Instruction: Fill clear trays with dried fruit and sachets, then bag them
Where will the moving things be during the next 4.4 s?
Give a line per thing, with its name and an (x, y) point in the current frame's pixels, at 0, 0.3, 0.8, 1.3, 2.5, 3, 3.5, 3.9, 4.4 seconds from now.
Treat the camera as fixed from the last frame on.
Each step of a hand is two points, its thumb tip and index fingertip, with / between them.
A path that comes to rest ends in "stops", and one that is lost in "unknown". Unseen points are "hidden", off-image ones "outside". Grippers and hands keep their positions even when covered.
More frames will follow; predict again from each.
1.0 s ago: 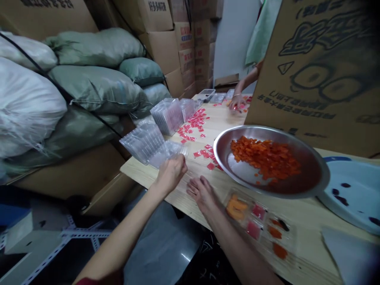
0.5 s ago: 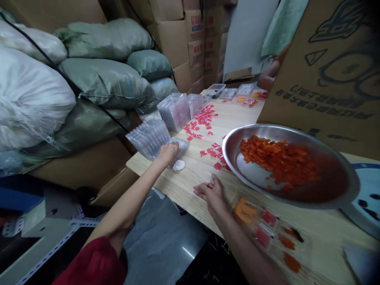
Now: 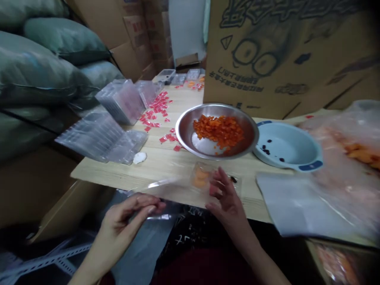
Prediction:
clear tray filled with fruit and sachets: (215, 182) (215, 182) (218, 177) (223, 200) (251, 212) (257, 221) (261, 215) (269, 207) (256, 207)
clear plastic lid: (171, 195) (219, 183) (220, 174) (225, 198) (256, 210) (263, 220) (266, 213) (275, 206) (262, 205)
clear plastic bag: (294, 204) (294, 204) (294, 204) (294, 204) (302, 198) (298, 197) (295, 196) (290, 201) (262, 203)
left hand: (157, 204)/(162, 200) (201, 179)/(197, 169) (202, 164)/(199, 162) (217, 203)/(207, 191) (250, 217)/(237, 205) (256, 224)/(247, 211) (264, 215)/(253, 208) (261, 220)/(258, 211) (250, 218)/(248, 216)
right hand: (206, 200)/(214, 175) (244, 200)/(246, 188) (242, 174)/(243, 166) (247, 188)/(244, 179) (291, 204)/(292, 211) (282, 193)/(279, 193) (288, 202)/(283, 201) (262, 210)/(256, 215) (238, 242)/(248, 199)

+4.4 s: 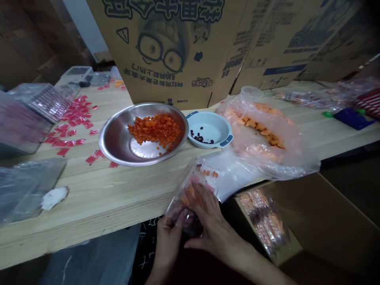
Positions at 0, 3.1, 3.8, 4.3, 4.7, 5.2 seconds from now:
clear compartment tray: hidden (118, 206) (168, 185) stops
left hand: (189, 210)/(191, 206) (16, 224)/(33, 228) (148, 144)/(152, 147) (165, 147)/(165, 148) (150, 143)/(152, 144) (180, 176)/(183, 180)
right hand: (186, 237)/(183, 194) (159, 222)/(140, 216) (192, 170)/(184, 164) (203, 128)/(200, 129) (198, 131)/(199, 131) (188, 173)/(186, 177)

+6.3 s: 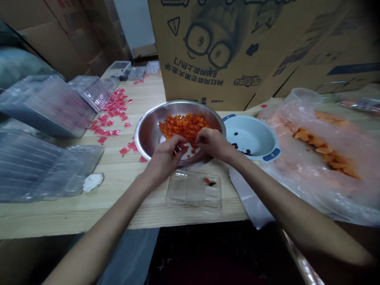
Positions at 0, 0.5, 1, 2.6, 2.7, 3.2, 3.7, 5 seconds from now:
red sachet: hidden hidden hidden hidden (145, 166) (190, 186) stops
red sachet: hidden hidden hidden hidden hidden hidden (122, 153) (196, 205)
left hand: (184, 153)/(187, 151) (207, 187)/(210, 187) unknown
right hand: (202, 148)/(199, 149) (215, 191)/(213, 196) (196, 142)/(194, 143) (198, 208)/(196, 187) (199, 212)/(196, 190) (198, 220)/(197, 196) (193, 220)/(191, 192) (313, 140)/(318, 136)

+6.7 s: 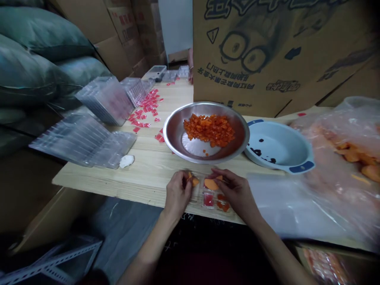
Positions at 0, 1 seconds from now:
orange dried fruit slice: (211, 184) (193, 193)
left hand: (189, 180)/(190, 181) (192, 195)/(197, 189)
right hand: (216, 179)/(212, 170) (197, 190)/(193, 182)

